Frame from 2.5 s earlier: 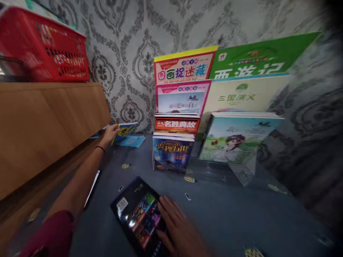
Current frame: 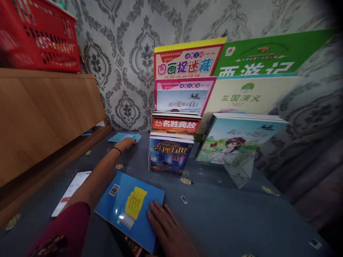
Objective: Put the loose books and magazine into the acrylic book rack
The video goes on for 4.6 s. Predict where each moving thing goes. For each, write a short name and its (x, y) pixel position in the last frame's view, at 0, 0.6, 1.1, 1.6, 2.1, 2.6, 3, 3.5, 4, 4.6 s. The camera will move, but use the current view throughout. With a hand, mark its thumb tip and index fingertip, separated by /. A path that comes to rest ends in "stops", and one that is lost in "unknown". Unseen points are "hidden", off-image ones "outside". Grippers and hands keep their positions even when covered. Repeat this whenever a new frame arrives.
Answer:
blue book with yellow label: (130, 207) (130, 207) (130, 207) (130, 207) (130, 207) (130, 207) (130, 207) (99, 185) (114, 186) (114, 166)
light blue book with girl in straw hat on cover: (124, 138) (116, 137) (109, 142) (127, 164) (132, 208) (135, 208) (129, 197) (128, 196) (159, 220) (204, 244)
black glossy book: (132, 247) (132, 247) (132, 247) (132, 247) (132, 247) (132, 247) outside (125, 243) (115, 252) (121, 217)
left hand: (136, 146)/(134, 144) (121, 128)/(117, 132) (106, 131)/(107, 136) (121, 164)/(118, 170) (158, 235)/(162, 220) outside/(161, 226) (141, 251)/(149, 211) (137, 247)/(145, 212) (141, 212)/(145, 195) (143, 229)/(153, 218)
right hand: (148, 253)/(144, 213) (149, 253)/(144, 212) (148, 250)/(144, 212) (146, 253)/(142, 214) (162, 223)/(148, 218) (160, 218)/(159, 221) (150, 207)/(150, 211) (149, 207)/(151, 213) (187, 239)/(195, 248) outside

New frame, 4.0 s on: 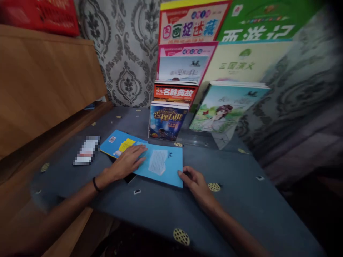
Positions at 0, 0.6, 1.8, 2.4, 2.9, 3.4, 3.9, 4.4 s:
blue book with yellow label: (122, 146) (121, 132) stops
light blue book with girl in straw hat on cover: (158, 163) (188, 177) (186, 176) stops
black glossy book: (129, 175) (129, 162) (129, 148) stops
left hand: (145, 159)/(148, 150) (146, 170)/(154, 165) (171, 170)/(175, 163) (187, 180)/(188, 169) (170, 165)/(172, 157) (158, 156)/(165, 150) (157, 155)/(164, 148) (161, 162)/(164, 151)
right hand: (177, 170)/(182, 177) (213, 184)/(215, 191) (176, 173)/(173, 160) (202, 174)/(200, 161) (202, 174)/(200, 161) (186, 172)/(181, 162) (163, 182)/(151, 175) (168, 185)/(161, 171)

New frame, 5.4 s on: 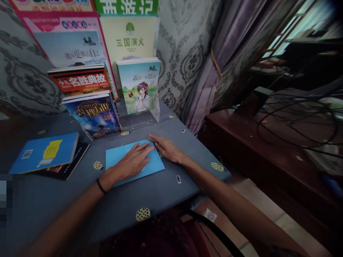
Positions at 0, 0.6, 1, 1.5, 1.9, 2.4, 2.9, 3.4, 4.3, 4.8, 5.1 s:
light blue book with girl in straw hat on cover: (134, 161) (134, 161) (134, 161) (134, 161) (134, 161) (132, 156) (129, 157) (126, 162) stops
left hand: (150, 160)/(155, 150) (138, 181)/(150, 172) (114, 180)/(125, 173) (116, 183)/(125, 173) (126, 184)/(129, 168) (114, 175)/(128, 167) (110, 153)/(118, 155) (104, 151)/(107, 153) (110, 166)/(117, 159) (122, 155)/(128, 149) (127, 148)/(132, 141)
right hand: (155, 143)/(146, 135) (151, 148)/(146, 138) (128, 161)/(123, 149) (126, 170)/(126, 151) (138, 172)/(134, 154) (152, 166)/(144, 161) (149, 158)/(146, 153) (140, 144)/(146, 147) (123, 152)/(118, 145) (138, 144)/(130, 138) (151, 148)/(141, 145)

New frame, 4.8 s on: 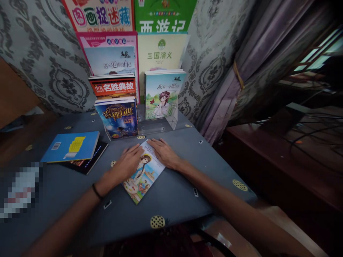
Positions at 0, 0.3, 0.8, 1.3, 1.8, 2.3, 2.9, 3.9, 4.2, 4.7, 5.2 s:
left hand: (138, 158)/(144, 153) (143, 152)/(148, 146) (139, 150)/(146, 145) (138, 148)/(144, 145) (121, 169)/(125, 159) (122, 171)/(123, 173) (126, 171)/(130, 166) (144, 193)/(147, 173) (147, 210)/(152, 185) (128, 176)/(129, 161) (125, 158)/(124, 149)
right hand: (154, 149)/(146, 143) (167, 156)/(157, 151) (171, 168)/(162, 161) (139, 200)/(128, 194) (132, 175)/(120, 161) (157, 159)/(154, 149) (133, 174)/(124, 161) (139, 152)/(137, 144) (140, 161)/(134, 152) (157, 166)/(151, 156) (157, 166)/(150, 156)

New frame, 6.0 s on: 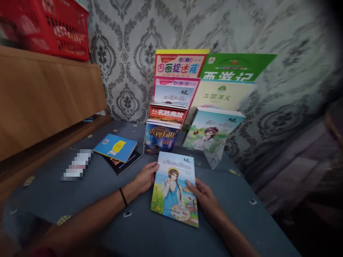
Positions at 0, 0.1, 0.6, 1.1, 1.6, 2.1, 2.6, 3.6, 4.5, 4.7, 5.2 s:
light blue book with girl in straw hat on cover: (175, 186) (174, 186) (174, 185) (176, 185) (178, 187) (177, 193) (176, 193) (248, 136) (231, 135) (228, 137) (220, 143)
left hand: (163, 165)/(164, 164) (162, 165)/(163, 164) (162, 166)/(163, 164) (163, 166)/(165, 165) (164, 168)/(164, 166) (165, 171)/(162, 164) (165, 172)/(163, 165) (211, 122)/(213, 122) (204, 126)/(203, 129) (202, 128)/(200, 132) (197, 133)/(197, 136)
right hand: (186, 181)/(180, 177) (185, 181)/(180, 176) (185, 182)/(180, 177) (188, 181)/(182, 178) (193, 180)/(183, 180) (190, 184)/(185, 189) (188, 186)/(183, 187) (261, 136)/(249, 138) (237, 138)/(228, 132) (236, 139)/(227, 134) (230, 145)/(227, 143)

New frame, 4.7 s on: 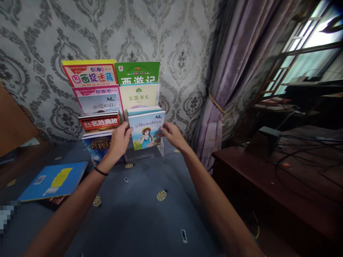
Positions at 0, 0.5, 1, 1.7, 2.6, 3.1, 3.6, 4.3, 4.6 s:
light blue book with girl in straw hat on cover: (146, 131) (148, 136) (146, 141) (147, 142) (147, 142) (147, 142) (146, 141) (147, 144) (148, 146)
left hand: (132, 129)/(132, 132) (133, 133)/(134, 136) (134, 137)/(132, 136) (132, 139)/(131, 135) (134, 141)/(131, 140) (134, 141)/(132, 140) (133, 145)/(132, 142) (127, 167)/(129, 161) (118, 180)/(123, 176)
right hand: (160, 128)/(155, 126) (161, 133)/(159, 133) (160, 137)/(159, 137) (160, 137)/(158, 136) (159, 135)/(160, 133) (160, 135)/(157, 134) (159, 134)/(158, 130) (153, 141)/(154, 145) (153, 146)/(153, 149)

